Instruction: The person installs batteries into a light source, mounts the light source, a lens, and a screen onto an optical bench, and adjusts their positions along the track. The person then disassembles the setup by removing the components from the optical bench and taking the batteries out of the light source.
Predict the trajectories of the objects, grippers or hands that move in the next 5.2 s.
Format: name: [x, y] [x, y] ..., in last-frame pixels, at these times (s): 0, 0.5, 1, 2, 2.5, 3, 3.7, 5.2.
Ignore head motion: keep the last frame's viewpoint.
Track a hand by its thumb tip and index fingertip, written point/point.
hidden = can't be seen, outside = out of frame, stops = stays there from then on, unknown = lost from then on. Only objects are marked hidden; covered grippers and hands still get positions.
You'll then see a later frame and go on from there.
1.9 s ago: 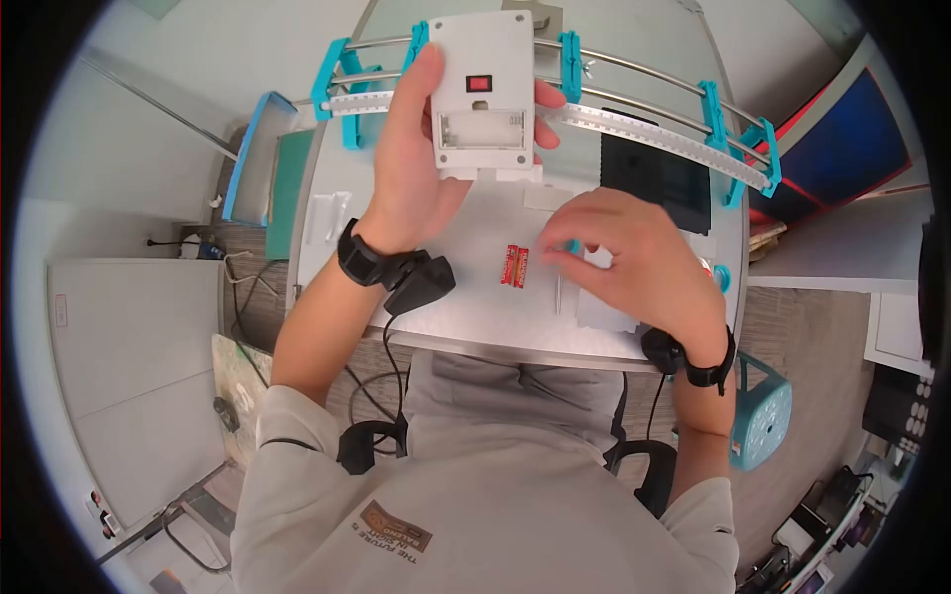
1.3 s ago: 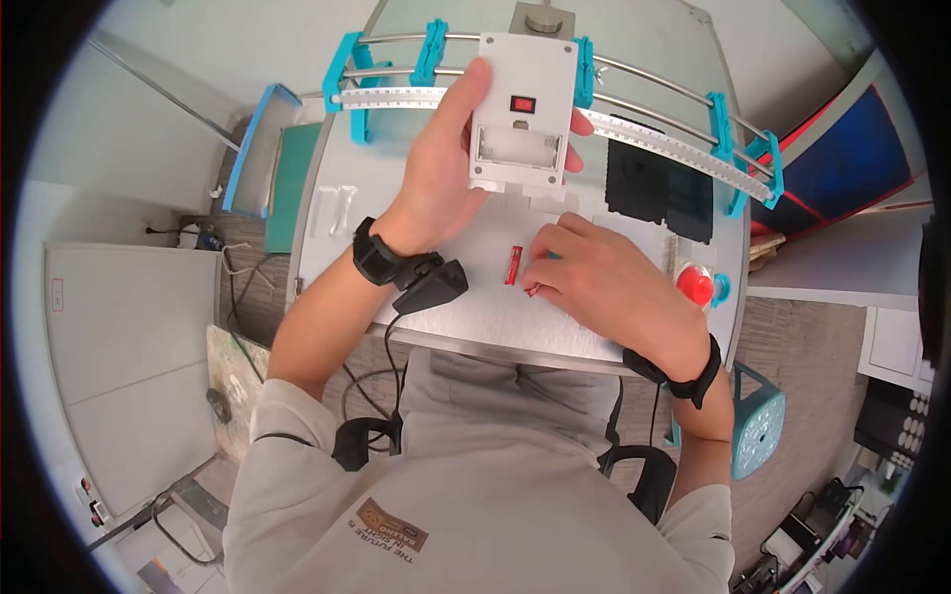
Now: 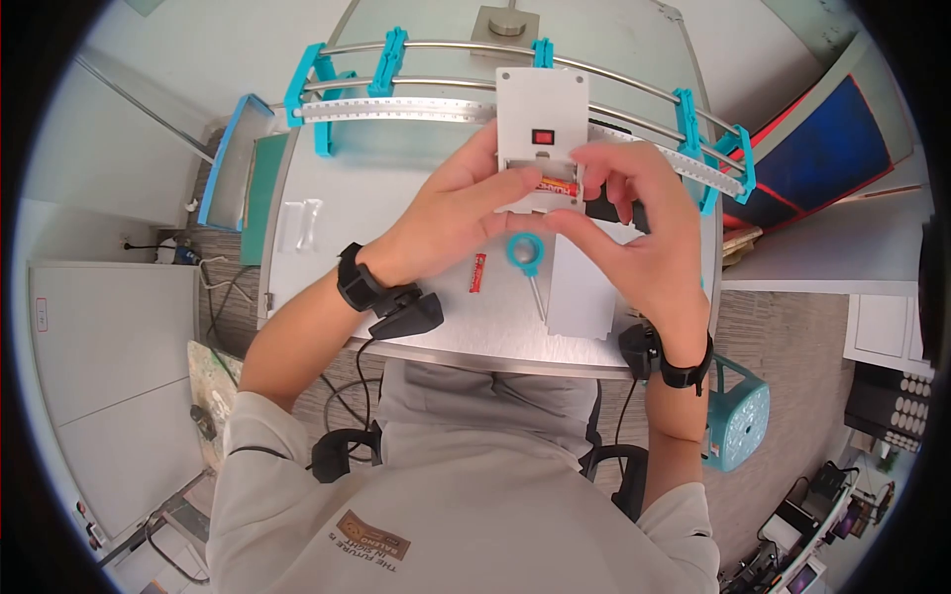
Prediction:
white box-shaped light source: [542, 137] [545, 141] [550, 150] [543, 148] [483, 95] [487, 96] [535, 138] [564, 166]
red AA battery: [556, 186] [548, 189] [553, 196] [558, 193] [512, 132] [507, 135] [536, 176] [553, 206]
red AA battery: [477, 272] [477, 272] [477, 272] [477, 272] [477, 272] [476, 282] [611, 177] [559, 194]
left hand: [531, 171]/[552, 117] [518, 180]/[549, 115] [534, 191]/[558, 129] [539, 185]/[556, 130] [490, 129]/[505, 71] [481, 117]/[507, 73] [504, 122]/[552, 113] [535, 170]/[560, 127]
right hand: [561, 216]/[572, 159] [574, 201]/[580, 150] [569, 203]/[576, 156] [572, 200]/[576, 157] [561, 205]/[560, 190] [489, 286]/[481, 279] [584, 181]/[587, 151] [586, 171]/[601, 123]

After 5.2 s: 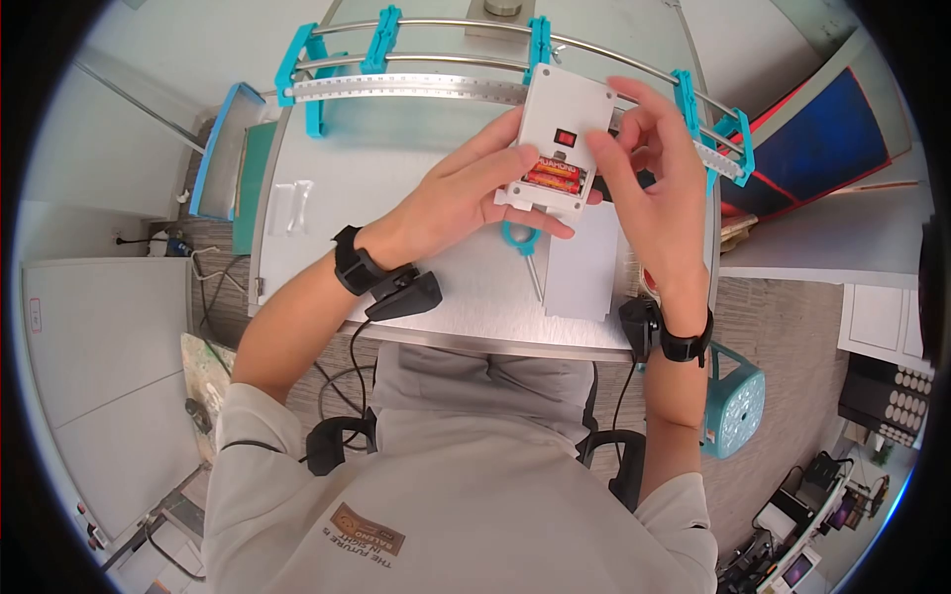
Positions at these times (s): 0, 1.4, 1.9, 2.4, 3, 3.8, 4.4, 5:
white box-shaped light source: [562, 141] [561, 145] [560, 147] [560, 146] [559, 145] [538, 121] [501, 85] [526, 104]
red AA battery: [551, 181] [555, 189] [556, 190] [557, 191] [559, 190] [531, 161] [502, 127] [498, 143]
red AA battery: [557, 169] [554, 172] [554, 172] [551, 172] [551, 172] [534, 147] [503, 113] [518, 130]
white battery cover: hidden hidden hidden hidden hidden hidden [502, 184] [518, 157]
left hand: [532, 144]/[558, 103] [550, 170]/[566, 117] [551, 171]/[564, 117] [552, 174]/[566, 115] [553, 173]/[568, 117] [503, 99]/[559, 96] [438, 56]/[536, 62] [465, 73]/[544, 82]

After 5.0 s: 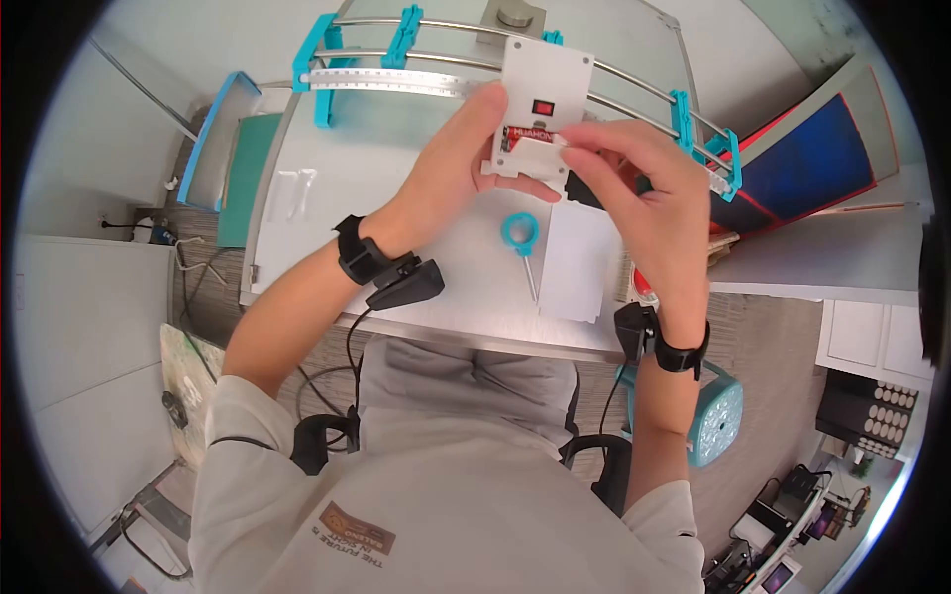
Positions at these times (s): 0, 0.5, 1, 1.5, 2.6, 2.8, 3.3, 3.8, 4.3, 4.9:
white box-shaped light source: [541, 111] [545, 119] [544, 121] [544, 125] [534, 136] [534, 136] [540, 141] [586, 175] [453, 226] [452, 225]
white battery cover: [538, 157] [532, 158] [543, 164] [544, 168] [527, 174] [525, 174] [523, 175] [569, 215] hidden hidden
left hand: [491, 76]/[557, 92] [523, 108]/[554, 105] [544, 148]/[553, 103] [543, 149]/[553, 103] [529, 123]/[546, 103] [530, 128]/[547, 105] [505, 95]/[580, 115] [478, 74]/[513, 83] [336, 11]/[387, 11] [362, 14]/[410, 22]
right hand: [575, 162]/[573, 135] [562, 160]/[563, 134] [562, 159]/[601, 78] [564, 161]/[592, 88] [557, 177]/[601, 76] [556, 180]/[596, 80] [522, 237]/[593, 63] [536, 247]/[586, 84] [450, 273]/[440, 179] [443, 266]/[449, 163]

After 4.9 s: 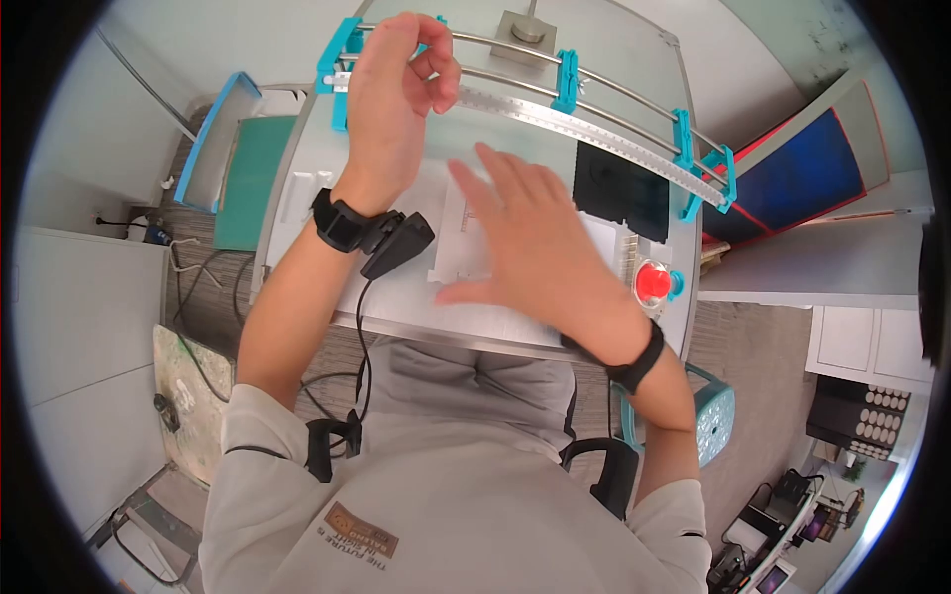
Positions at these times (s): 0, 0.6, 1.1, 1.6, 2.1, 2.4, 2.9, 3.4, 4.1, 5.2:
teal-framed lens on metal rod: hidden [532, 236] [627, 51] [600, 29] [584, 36] stops
left hand: [400, 22]/[441, 34] [465, 42]/[490, 60] [582, 100]/[590, 84] [572, 58]/[572, 52] [579, 65]/[576, 60] [575, 67]/[574, 61] stops
right hand: [458, 271]/[469, 172] [529, 250]/[542, 219] [638, 83]/[640, 32] [631, 53]/[634, 11] [608, 81]/[601, 71] [603, 88]/[595, 79] [605, 92]/[594, 84] [604, 91]/[596, 80] [592, 86]/[597, 91] [593, 87]/[595, 93]

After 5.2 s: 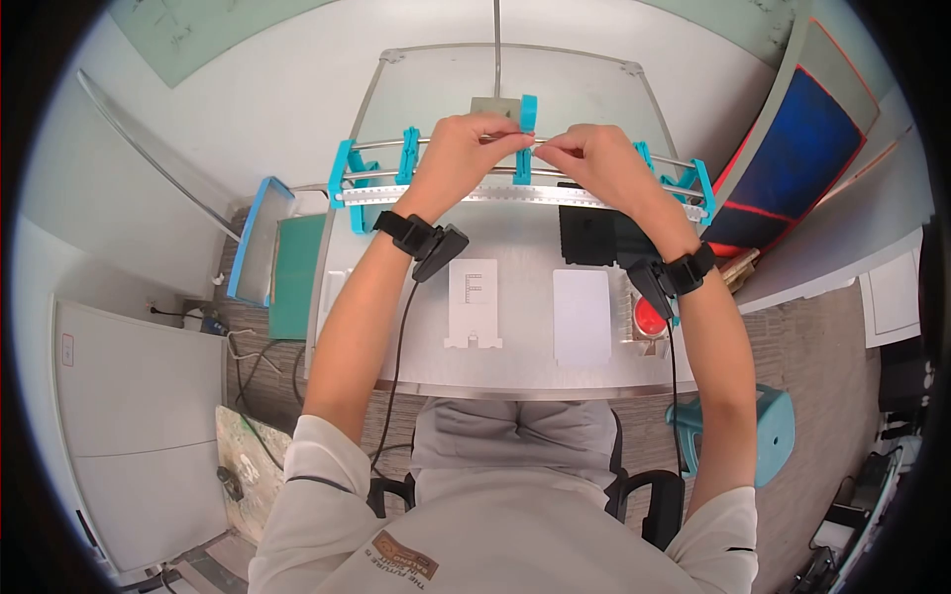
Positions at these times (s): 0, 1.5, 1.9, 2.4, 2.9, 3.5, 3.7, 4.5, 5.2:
white rectangular screen: [581, 316] [581, 316] [581, 316] [581, 316] [581, 316] [581, 316] [581, 316] [580, 337] [582, 236]
left hand: [524, 144]/[522, 139] [523, 144]/[521, 138] [524, 144]/[522, 137] [531, 150]/[525, 133] [483, 160]/[478, 122] [513, 229]/[523, 223] [520, 235]/[530, 230] [516, 234]/[527, 228] [518, 250]/[523, 272]
right hand: [546, 154]/[553, 156] [542, 150]/[546, 161] [541, 150]/[546, 162] [543, 150]/[552, 158] [588, 358]/[594, 307] [598, 401]/[588, 373] [602, 345]/[602, 313] [594, 338]/[596, 286] [568, 320]/[551, 204]

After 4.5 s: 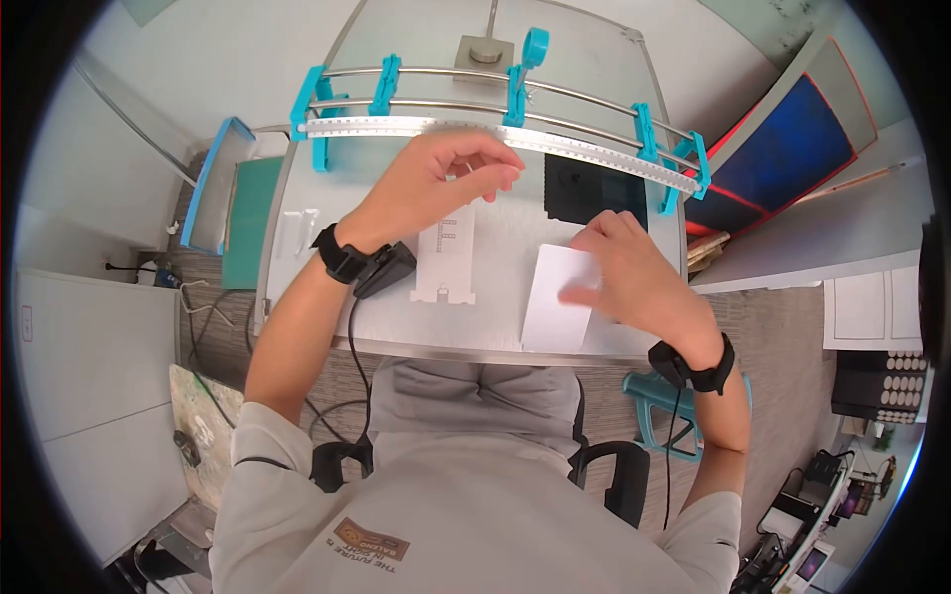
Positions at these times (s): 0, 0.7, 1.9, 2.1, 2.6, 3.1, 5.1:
white rectangular screen: [560, 298] [594, 185] [691, 101] [689, 100] [688, 102] stops
left hand: [507, 177]/[518, 173] [508, 194]/[510, 221] [410, 86]/[455, 97] stops
right hand: [575, 301]/[582, 245] [566, 279]/[554, 147] [670, 136]/[669, 69] [670, 133]/[668, 72] [665, 134]/[659, 83] [664, 136]/[662, 80] [666, 142]/[662, 81]

